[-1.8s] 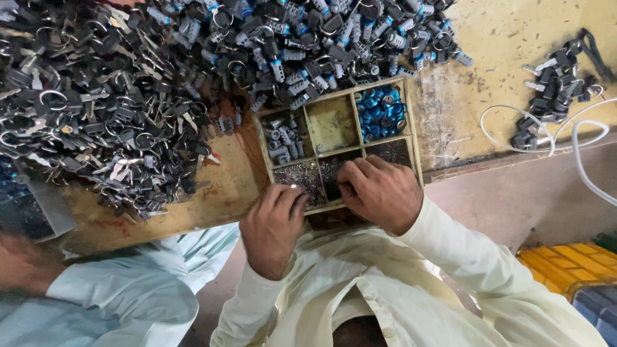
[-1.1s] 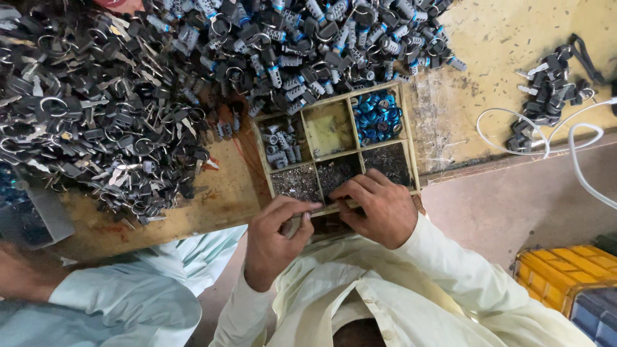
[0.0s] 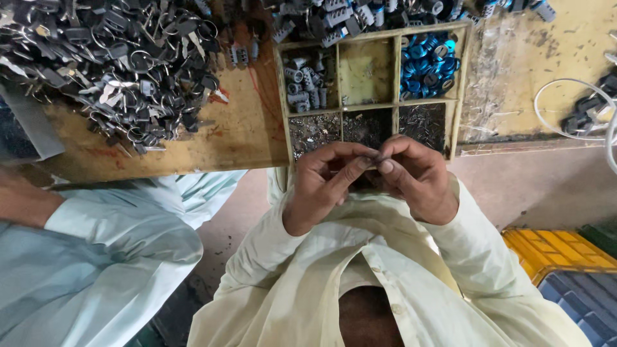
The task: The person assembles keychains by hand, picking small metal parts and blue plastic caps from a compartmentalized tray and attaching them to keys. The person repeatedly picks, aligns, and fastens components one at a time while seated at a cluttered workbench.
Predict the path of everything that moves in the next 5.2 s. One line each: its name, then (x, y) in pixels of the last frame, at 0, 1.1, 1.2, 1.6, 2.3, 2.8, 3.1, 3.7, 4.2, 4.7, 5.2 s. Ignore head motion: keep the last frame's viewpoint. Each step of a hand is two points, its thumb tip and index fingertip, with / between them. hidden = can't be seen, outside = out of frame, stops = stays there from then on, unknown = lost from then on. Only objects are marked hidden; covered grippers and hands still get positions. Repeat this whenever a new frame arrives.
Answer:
tiny metal lock part: (374, 161) (360, 163) (366, 166) (375, 167) (380, 173) (371, 168) (359, 173) (357, 181) (363, 179) (379, 156) (372, 159)
left hand: (363, 163)/(370, 155) (359, 166)/(357, 156) (364, 172)/(363, 162) (369, 172)/(365, 161) (366, 178)/(372, 169) (362, 170)/(365, 159) (352, 183)/(351, 169) (351, 197)/(356, 179) (356, 192)/(363, 179) (366, 165)/(385, 160) (355, 175)/(375, 163)
right hand: (385, 162)/(383, 158) (422, 143)/(425, 136) (420, 141)/(426, 139) (382, 176)/(386, 166) (393, 180)/(389, 173) (384, 176)/(385, 167) (374, 179)/(383, 169) (403, 149)/(407, 144) (403, 154)/(416, 150) (389, 168)/(395, 161) (381, 169)/(389, 167)

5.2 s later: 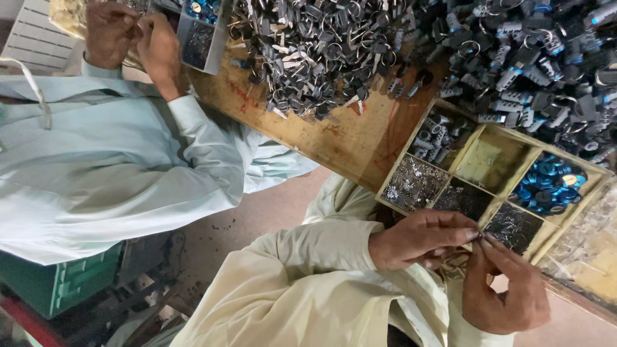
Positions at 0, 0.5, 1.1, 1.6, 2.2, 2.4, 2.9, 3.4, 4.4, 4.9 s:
grey lock cylinder: hidden hidden hidden (462, 141) (464, 237) (461, 227) (458, 233) (457, 225) (469, 226) (489, 236)
tiny metal lock part: (481, 234) (459, 244) (442, 211) (428, 186) (458, 229) (451, 228) (450, 226) hidden hidden hidden
left hand: (462, 236)/(479, 239) (450, 248)/(455, 239) (436, 214)/(439, 207) (427, 189)/(428, 179) (453, 234)/(450, 223) (445, 236)/(440, 219) (446, 227)/(440, 218) (445, 234)/(441, 215) (453, 242)/(461, 233) (474, 244)/(494, 230)
right hand: (481, 247)/(494, 250) (466, 257)/(470, 253) (509, 183)/(516, 179) (460, 146)/(480, 135) (467, 244)/(481, 234) (468, 238)/(476, 227) (467, 244)/(475, 226) (469, 240)/(474, 226) (532, 225)/(543, 220) (558, 202)/(569, 206)

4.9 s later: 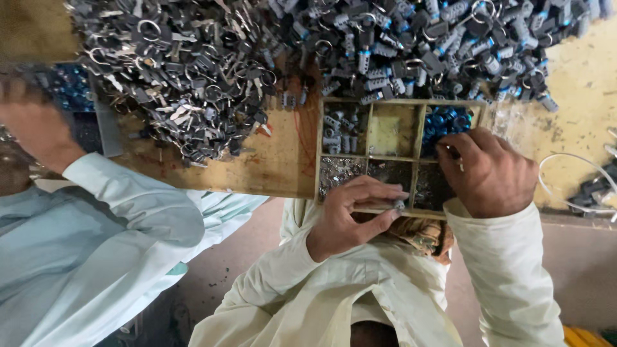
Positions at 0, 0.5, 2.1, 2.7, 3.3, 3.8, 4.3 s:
grey lock cylinder: (399, 204) (397, 202) (404, 215) (401, 208) (395, 208) (388, 208) (387, 208)
blue cap: hidden hidden (418, 212) (415, 205) (410, 204) (405, 203) (402, 204)
black-headed keys on a ring: hidden hidden hidden (530, 140) (427, 205) (426, 202) (417, 206)
left hand: (392, 217)/(400, 197) (388, 216)/(398, 194) (399, 235)/(403, 215) (397, 228)/(399, 209) (387, 226)/(395, 207) (382, 228)/(385, 207) (378, 229)/(380, 210)
right hand: (440, 148)/(449, 147) (438, 177)/(446, 174) unknown

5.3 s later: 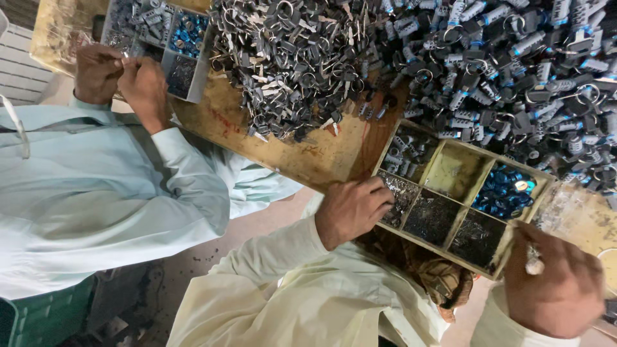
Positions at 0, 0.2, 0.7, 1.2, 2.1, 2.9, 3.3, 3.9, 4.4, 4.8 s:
grey lock cylinder: (532, 253) (549, 238) stops
blue cap: (528, 248) (549, 247) stops
black-headed keys on a ring: (534, 267) (550, 261) stops
left hand: (390, 210)/(388, 206) (393, 215)/(390, 209) (391, 221)/(392, 211) (390, 216)/(397, 210) (427, 242)/(434, 230) (438, 241)/(447, 236) (436, 243)/(443, 237) (444, 241)/(447, 233) (449, 237)/(450, 230) (443, 242)/(446, 234)
right hand: (515, 244)/(518, 238) (434, 229)/(439, 220) (425, 232)/(430, 225) (423, 238)/(429, 227) (448, 251)/(455, 249) (454, 250)/(455, 250) (444, 251)/(451, 250) (451, 249)/(455, 245) (459, 248)/(462, 244) (480, 241)/(490, 239)

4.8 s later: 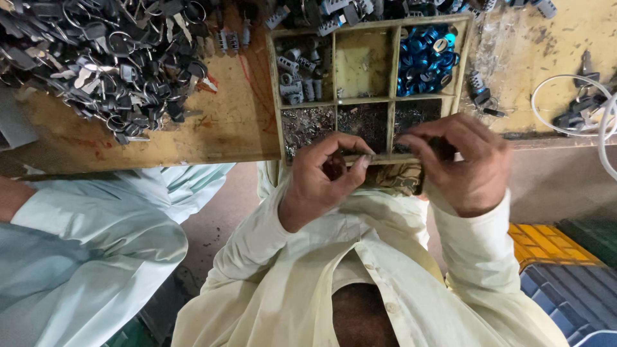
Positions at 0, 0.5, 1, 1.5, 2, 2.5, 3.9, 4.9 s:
tiny metal lock part: (370, 157) (383, 163) (397, 157) (389, 151) (331, 169) (295, 157) (354, 161) (363, 161)
left hand: (365, 165)/(364, 152) (375, 168)/(376, 157) (384, 159)/(400, 159) (377, 156)/(391, 155) (324, 181)/(326, 166) (288, 161)/(286, 152) (354, 174)/(339, 164) (351, 168)/(356, 154)
right hand: (401, 137)/(409, 130) (423, 141)/(426, 133) (404, 160)/(415, 157) (397, 158)/(408, 154) (345, 181)/(342, 168) (317, 80)/(304, 60) (371, 165)/(372, 155) (401, 135)/(405, 125)

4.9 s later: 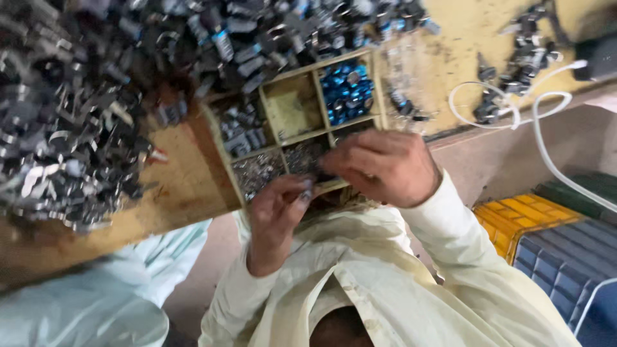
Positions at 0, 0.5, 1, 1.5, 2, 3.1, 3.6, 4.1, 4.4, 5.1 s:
grey lock cylinder: (397, 97) (397, 97) (397, 97) (397, 97) (397, 97) (397, 97) (397, 97) (397, 97) (397, 97) (310, 162)
blue cap: (402, 104) (402, 104) (402, 104) (402, 104) (402, 104) (402, 104) (402, 104) (402, 104) (402, 104) (322, 165)
black-headed keys on a ring: (411, 112) (411, 112) (411, 112) (411, 112) (411, 112) (411, 112) (411, 112) (411, 112) (411, 112) (344, 167)
grey lock cylinder: (306, 192) (299, 181) (309, 183) (303, 180) (301, 179) (308, 177) (321, 188) (321, 198) (312, 206) (316, 199)
left hand: (305, 200)/(305, 186) (309, 198)/(304, 185) (320, 199)/(317, 187) (309, 198)/(308, 185) (311, 195)/(307, 181) (315, 200)/(314, 180) (318, 201)/(314, 175) (328, 216)/(322, 194) (317, 214)/(316, 195) (307, 205)/(308, 190)
right hand: (334, 162)/(331, 155) (332, 191)/(327, 179) (334, 196)/(334, 188) (325, 192)/(326, 186) (327, 188)/(330, 179) (335, 186)/(334, 176) (341, 191)/(333, 184) (342, 190)/(332, 161) (418, 132)/(420, 105) (343, 190)/(351, 180)

